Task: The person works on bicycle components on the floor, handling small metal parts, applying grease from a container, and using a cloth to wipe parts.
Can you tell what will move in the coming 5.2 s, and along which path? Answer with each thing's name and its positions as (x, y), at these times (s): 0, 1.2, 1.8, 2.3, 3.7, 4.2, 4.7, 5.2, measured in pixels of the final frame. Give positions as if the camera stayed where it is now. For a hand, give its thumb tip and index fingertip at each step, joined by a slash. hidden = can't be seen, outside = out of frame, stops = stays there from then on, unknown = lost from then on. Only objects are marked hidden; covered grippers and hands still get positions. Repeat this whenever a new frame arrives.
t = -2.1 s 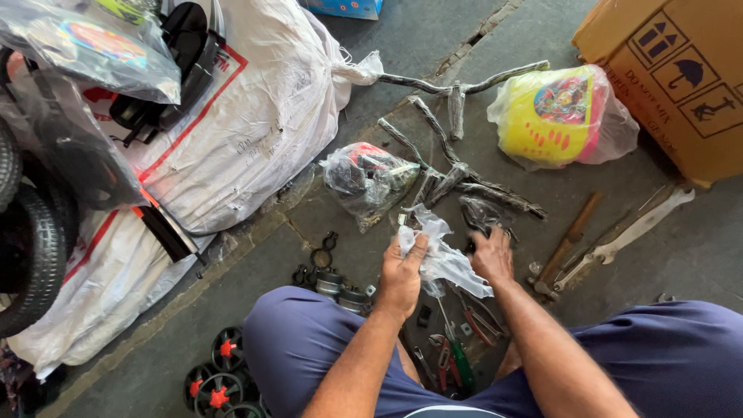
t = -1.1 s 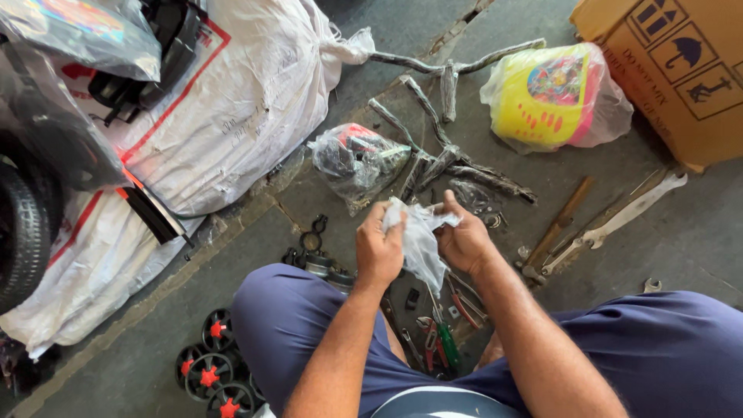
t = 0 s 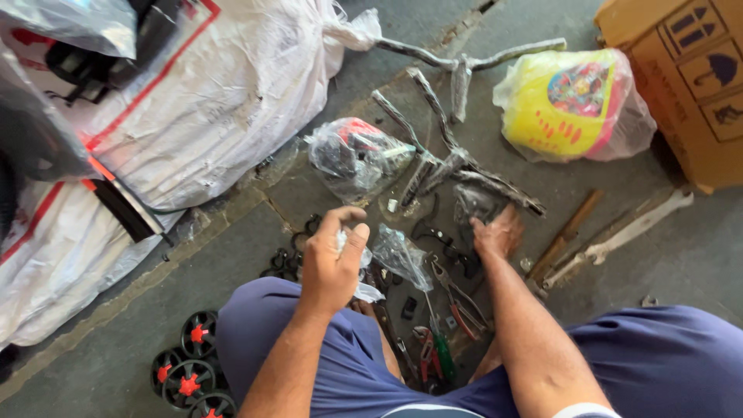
crumpled whitish plastic wrapper: (360, 265) (429, 225) (434, 230) (398, 228) (401, 286) (406, 291) (398, 286) (403, 289)
clear plastic brake lever bag: (476, 204) hidden hidden (440, 259) (407, 250) (420, 262) (420, 237) (420, 240)
black brake lever: hidden hidden hidden hidden (425, 239) (426, 244) (490, 218) (492, 222)
black brake lever: hidden hidden hidden hidden hidden (391, 227) (364, 221) (367, 223)
left hand: (360, 227)/(362, 224) (439, 227)/(425, 221) (444, 228)/(426, 233) (418, 224)/(405, 223) (397, 230)/(382, 220) (417, 230)/(409, 224) (389, 219)/(377, 213) (383, 215)/(370, 218)
right hand: (474, 219)/(507, 204) (441, 241)/(443, 222) (458, 233)/(468, 232) (465, 223)/(471, 227) (437, 273)/(439, 215) (421, 269)/(434, 221) (489, 218)/(508, 196) (486, 224)/(511, 206)

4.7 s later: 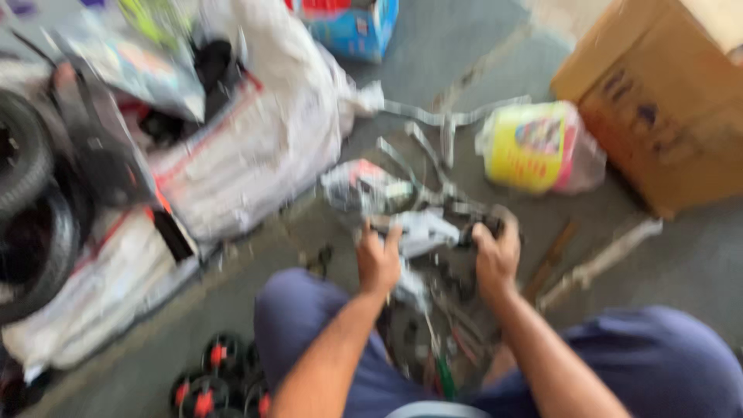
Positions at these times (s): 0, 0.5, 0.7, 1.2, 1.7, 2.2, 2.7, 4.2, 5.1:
clear plastic brake lever bag: (424, 230) (423, 232) (402, 220) (432, 245) (447, 247) (442, 245) (443, 242) (434, 231) (439, 231)
black brake lever: (484, 228) (487, 233) (485, 261) hidden hidden hidden hidden hidden hidden
black brake lever: (378, 230) (381, 229) (365, 225) (410, 228) (466, 215) (475, 210) (478, 216) (449, 211) (508, 216)
left hand: (399, 227)/(389, 224) (394, 222)/(384, 226) (378, 219)/(369, 221) (423, 232)/(413, 233) (425, 230)/(429, 225) (433, 237)/(439, 231) (423, 227)/(416, 234) (397, 218)/(406, 219) (409, 221)/(422, 229)
right hand: (483, 227)/(498, 209) (482, 234)/(502, 219) (495, 258)/(511, 246) (439, 241)/(446, 218) (457, 221)/(452, 214) (472, 204)/(464, 209) (478, 208)/(472, 223) (489, 202)/(471, 204) (498, 212)/(511, 204)

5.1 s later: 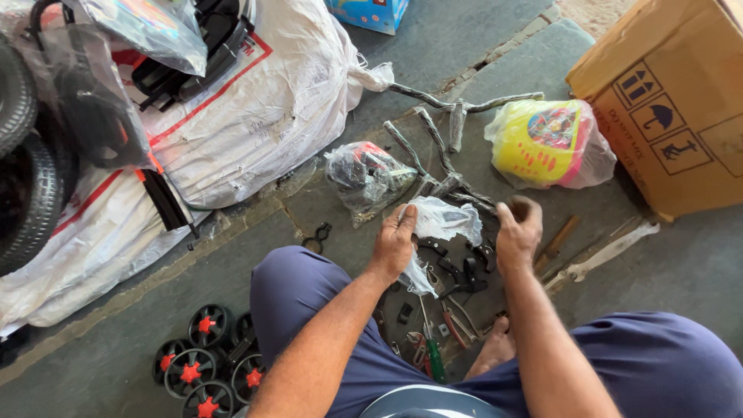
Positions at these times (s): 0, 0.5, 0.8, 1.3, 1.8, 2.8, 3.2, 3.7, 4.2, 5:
crumpled whitish plastic wrapper: (416, 275) (410, 276) (418, 286) (421, 278) (416, 274) (387, 263) (363, 245) (377, 248) (375, 260) (415, 278)
clear plastic brake lever bag: (443, 219) (471, 221) (472, 221) (464, 227) (446, 234) (405, 240) (338, 211) hidden hidden hidden
clear plastic small-parts bag: hidden hidden hidden hidden hidden hidden (397, 243) (389, 237) (424, 231) (443, 240)
black brake lever: (506, 211) (505, 224) (504, 232) (502, 246) (496, 247) (487, 244) (487, 244) (487, 244) hidden hidden
left hand: (413, 207)/(425, 216) (424, 207)/(426, 208) (442, 243)/(440, 223) (431, 236)/(428, 232) (420, 234)/(420, 224) (371, 208)/(371, 211) (345, 187)/(343, 200) (372, 194)/(360, 212) (445, 262)/(440, 230) (431, 228)/(427, 227)
right hand: (501, 206)/(514, 198) (461, 227)/(440, 223) (464, 223)/(438, 217) (457, 223)/(450, 221) (449, 217)/(434, 217) (412, 247)/(409, 246) (452, 237)/(450, 226) (409, 267)/(407, 261) (447, 224)/(448, 229) (450, 216)/(455, 216)

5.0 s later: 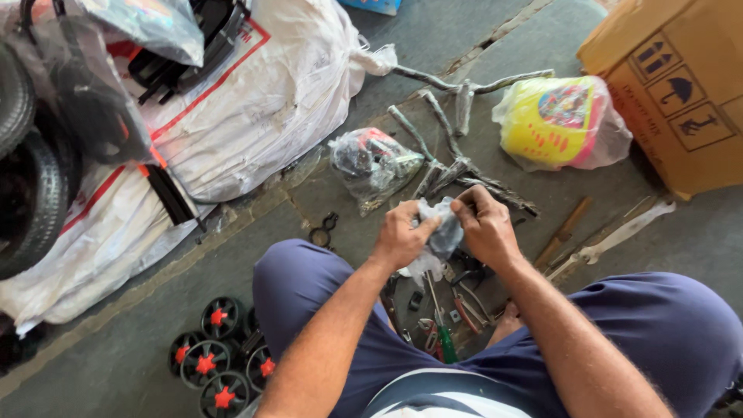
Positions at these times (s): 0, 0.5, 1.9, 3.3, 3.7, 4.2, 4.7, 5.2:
crumpled whitish plastic wrapper: (420, 267) (424, 271) (425, 264) (412, 252) (407, 241) (409, 253) (397, 254) (397, 257)
clear plastic small-parts bag: (442, 226) (409, 226) (421, 208) (433, 207) (429, 211) (428, 216) (412, 224) (417, 215)
bunch of black plastic clamp parts: (445, 235) hidden (428, 219) (451, 202) (445, 204) (440, 217) (464, 236) (460, 266)
left hand: (435, 216)/(432, 216) (442, 212)/(437, 210) (421, 199)/(424, 214) (417, 196)/(420, 196) (410, 192)/(408, 194) (424, 200)/(420, 204) (403, 204)/(398, 202) (407, 205)/(398, 201)
right hand: (455, 204)/(461, 204) (444, 229)/(435, 221) (447, 224)/(444, 213) (466, 213)/(453, 197) (471, 221)/(457, 203) (465, 232)/(451, 218) (469, 259)/(454, 242) (478, 265)/(467, 252)

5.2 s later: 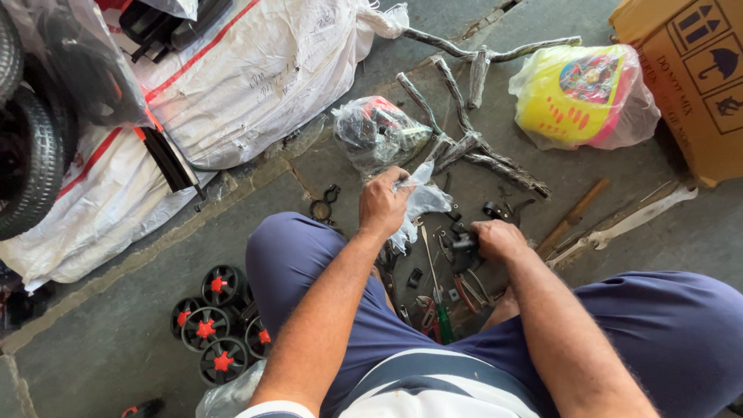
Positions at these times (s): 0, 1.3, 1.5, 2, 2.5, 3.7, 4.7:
crumpled whitish plastic wrapper: (403, 235) (435, 251) (434, 244) (436, 248) (432, 244) (410, 224) (265, 250)
clear plastic small-parts bag: (426, 194) (505, 155) (506, 151) (467, 178) (457, 178) (421, 194) hidden
left hand: (416, 182)/(406, 177) (457, 198)/(459, 196) (456, 199)/(456, 194) (457, 201)/(458, 196) (449, 195)/(440, 189) (399, 171)/(396, 172) (250, 233)/(256, 234)
right hand: (486, 246)/(475, 232) (509, 170)/(505, 167) (502, 170)/(509, 157) (465, 201)/(463, 194) (451, 204)/(459, 200) (473, 188)/(479, 178) (528, 161)/(531, 157)

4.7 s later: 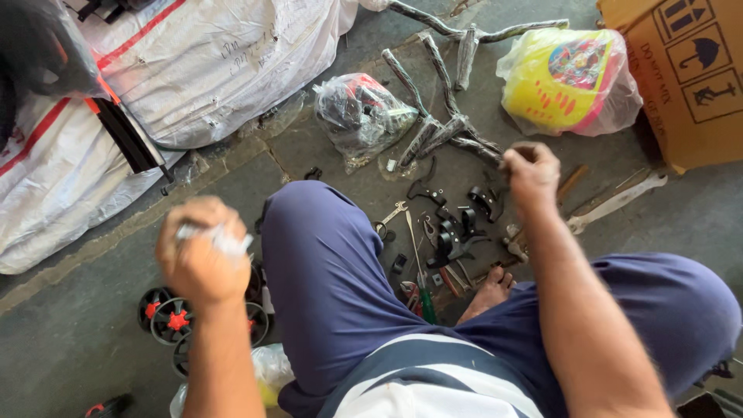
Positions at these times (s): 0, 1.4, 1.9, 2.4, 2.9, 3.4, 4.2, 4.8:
plastic bag of wrappers with yellow scrap: (265, 377) (265, 377) (251, 354) (228, 386) (242, 347) (248, 360) (237, 335) (256, 384)
left hand: (202, 220)/(209, 222) (125, 354)/(152, 363) (247, 368)/(245, 373) (260, 387)/(256, 383) (262, 365)/(250, 341) (269, 339)/(260, 315) (237, 335)/(228, 310) (254, 341)/(243, 331)
right hand: (504, 151)/(508, 146) (437, 217)/(437, 202) (386, 193)/(380, 184) (293, 360)/(286, 361) (290, 377)/(283, 372) (275, 387)/(273, 384) (248, 390)/(236, 382) (446, 197)/(452, 188)

